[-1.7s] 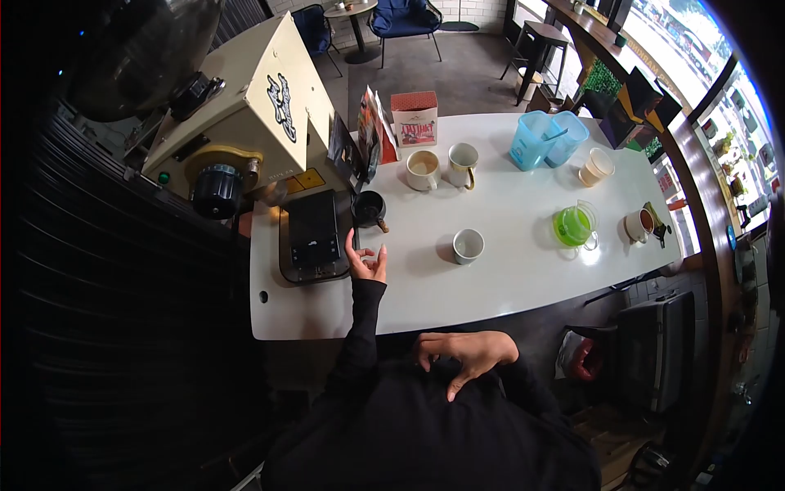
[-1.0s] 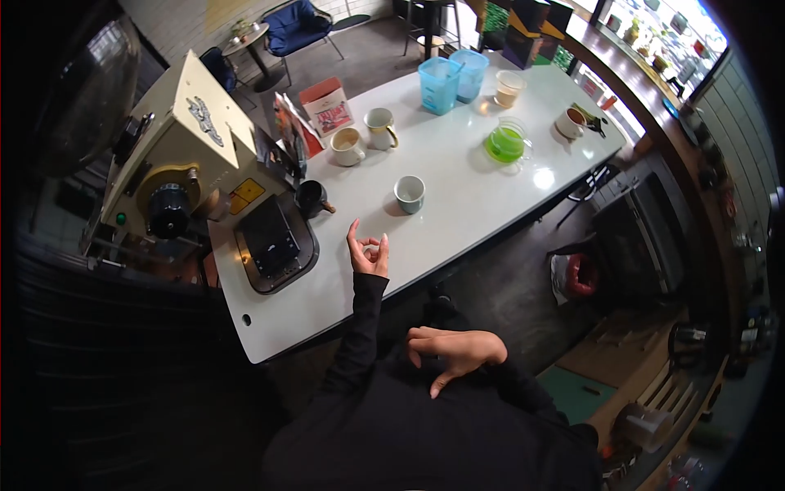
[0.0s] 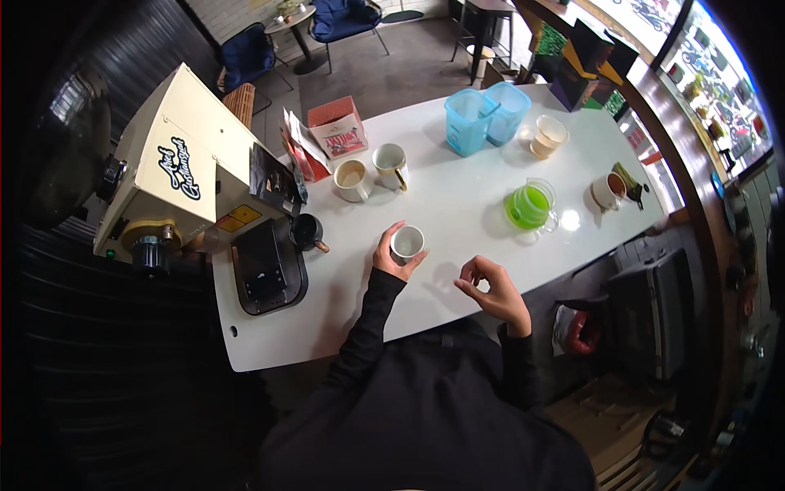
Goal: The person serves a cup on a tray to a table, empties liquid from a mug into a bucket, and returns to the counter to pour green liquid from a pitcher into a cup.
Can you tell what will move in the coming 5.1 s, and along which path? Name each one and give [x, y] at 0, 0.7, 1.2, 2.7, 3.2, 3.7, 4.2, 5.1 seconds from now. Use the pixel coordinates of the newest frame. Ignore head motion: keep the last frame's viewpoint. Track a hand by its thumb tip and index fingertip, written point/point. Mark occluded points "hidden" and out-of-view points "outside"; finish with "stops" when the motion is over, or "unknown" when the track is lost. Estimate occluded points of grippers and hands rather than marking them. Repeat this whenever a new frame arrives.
small teal cup with white interior: [407, 244] [378, 234] [380, 233] [378, 234] [360, 239] [337, 259] [336, 260] [352, 251]
white mug with gold handle: [391, 166] [389, 165] [413, 184] stops
left hand: [425, 254]/[402, 223] [399, 238]/[366, 214] [400, 235]/[369, 215] [396, 235]/[366, 216] [379, 240]/[343, 221] [355, 256]/[319, 246] [355, 258]/[318, 246] [358, 229]/[357, 220]
right hand: [456, 285]/[465, 279] [399, 189]/[396, 188] [419, 206]/[417, 207] [414, 206]/[412, 202] [418, 203]/[418, 207] [419, 203]/[418, 209] [420, 202]/[420, 209] [449, 195]/[447, 181]

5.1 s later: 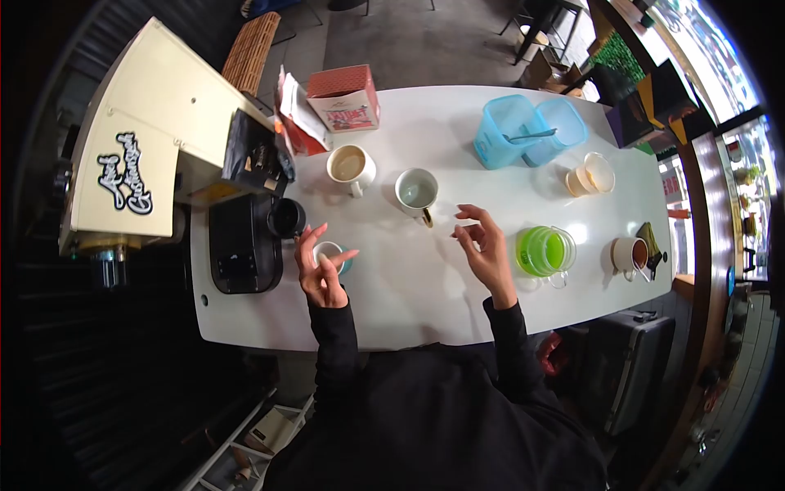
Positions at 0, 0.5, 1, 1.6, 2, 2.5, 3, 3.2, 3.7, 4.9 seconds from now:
blue plastic container with ice: [505, 130] [505, 130] [505, 130] [519, 159] [509, 177] [504, 212] [501, 216] [497, 213] [495, 229] [499, 245]
grey-blue plastic spoon: [529, 135] [529, 135] [529, 135] [533, 165] [524, 184] [518, 224] [517, 227] [513, 222] [511, 235] [504, 254]
left hand: [339, 256]/[340, 240] [389, 247]/[395, 266] [417, 223]/[427, 208] [403, 250]/[404, 212] [449, 247]/[455, 220] [506, 256]/[496, 181] [506, 245]/[504, 191] [502, 241]/[498, 187] [500, 255]/[497, 202] [510, 274]/[496, 217]
right hand: [458, 229]/[461, 209] [510, 225]/[510, 214] [516, 188]/[526, 164] [502, 194]/[512, 184] [503, 214]/[508, 211] [503, 252]/[504, 251] [553, 257]/[561, 253] [538, 251]/[547, 261] [526, 249]/[532, 261] [506, 265]/[514, 261]

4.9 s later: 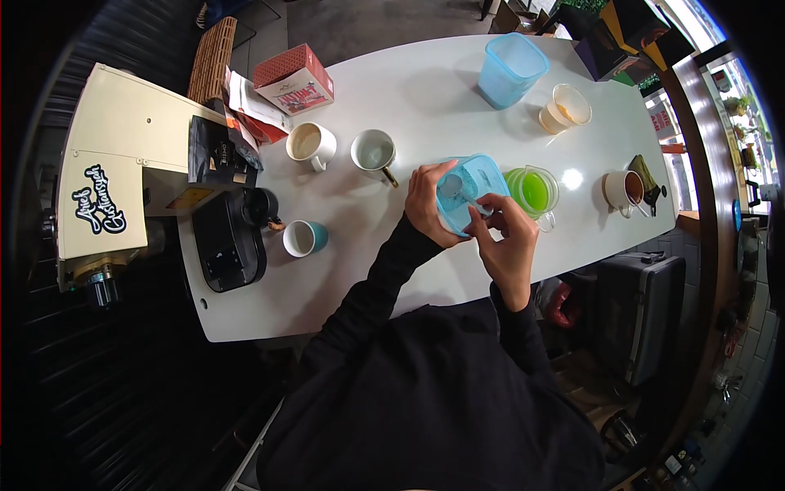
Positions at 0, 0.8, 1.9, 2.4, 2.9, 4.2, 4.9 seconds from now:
blue plastic container with ice: [471, 194] [472, 193] [440, 184] [441, 183] [446, 182] [444, 180] [433, 174]
grey-blue plastic spoon: [467, 199] [471, 190] [447, 195] [451, 205] [451, 204] [452, 201] [438, 194]
left hand: [484, 222]/[452, 161] [480, 217]/[453, 161] [462, 211]/[415, 156] [466, 209]/[411, 154] [467, 212]/[414, 153] [408, 223]/[379, 159] [397, 166]/[343, 134]
right hand: [471, 211]/[480, 205] [469, 209]/[480, 201] [472, 207]/[478, 184] [437, 222]/[476, 146] [439, 219]/[486, 147] [435, 214]/[480, 154] [423, 210]/[471, 150]

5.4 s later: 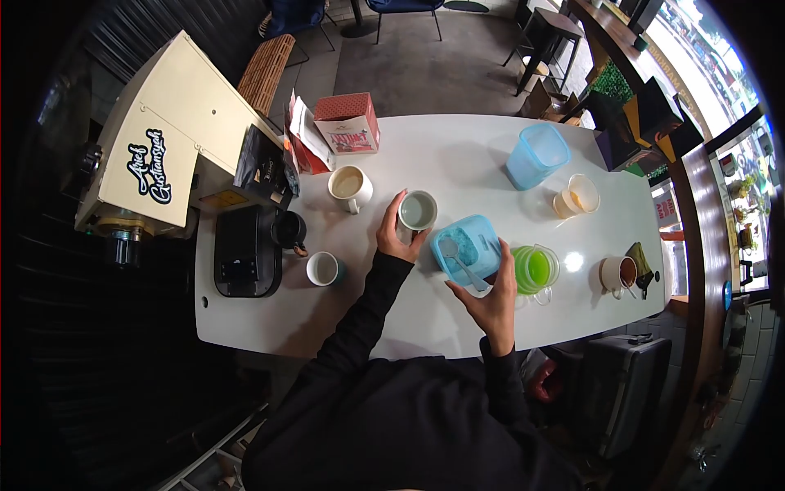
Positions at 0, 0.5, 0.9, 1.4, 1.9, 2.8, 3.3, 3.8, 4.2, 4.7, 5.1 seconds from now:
small teal cup with white interior: [325, 269] [325, 269] [325, 269] [325, 269] [325, 269] [325, 269] [325, 269] [325, 269] [325, 269] [325, 268] [369, 267]
white mug with gold handle: [417, 212] [413, 200] [413, 193] [401, 182] [396, 178] stops
blue plastic container with ice: [466, 250] [465, 246] [462, 244] [458, 240] [459, 241] [458, 238] [457, 238] [455, 236] [454, 236] [455, 234] [470, 234]
grey-blue plastic spoon: [465, 266] [462, 264] [461, 260] [460, 258] [461, 257] [463, 255] [464, 256] [465, 256] [463, 253] [461, 250] [475, 251]
left hand: [429, 227]/[402, 192] [427, 214]/[398, 180] [423, 206]/[398, 173] [415, 193]/[380, 165] [411, 185]/[375, 162] [411, 209]/[385, 195] [410, 213]/[399, 205] [407, 207]/[402, 209] [387, 231]/[381, 221] [343, 279]/[316, 253] [383, 278]/[359, 249]
right hand: [451, 282]/[502, 236] [450, 278]/[501, 234] [448, 277]/[500, 232] [445, 271]/[494, 223] [443, 271]/[492, 220] [440, 263]/[489, 216] [442, 263]/[489, 217] [443, 264]/[490, 217] [443, 263]/[488, 217] [445, 264]/[488, 216] [463, 265]/[500, 212]

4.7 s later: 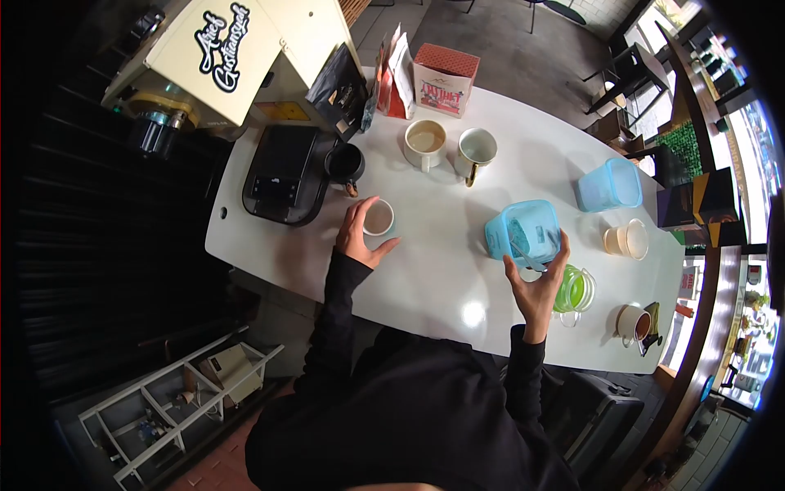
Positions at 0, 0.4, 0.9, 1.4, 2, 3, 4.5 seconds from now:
small teal cup with white interior: [377, 217] [423, 231] [465, 239] [493, 247] [499, 261] [501, 281] [505, 279]
blue plastic container with ice: [524, 232] [537, 237] [565, 221] stops
grey-blue plastic spoon: [525, 249] [536, 255] [565, 239] stops
glass pitcher of green liquid: [572, 290] [572, 290] [572, 290] [572, 290] [575, 294] [571, 320] [569, 310]
left hand: [394, 235]/[376, 199] [435, 247]/[422, 210] [479, 258]/[466, 223] [502, 266]/[510, 239] [508, 282]/[518, 257] [503, 298]/[521, 275] [508, 293]/[522, 269]
right hand: [507, 258]/[563, 228] [523, 264]/[574, 229] [552, 243]/[597, 220] [598, 302]/[614, 291] [579, 314]/[570, 321] [581, 320]/[582, 344] [570, 309]/[581, 322]

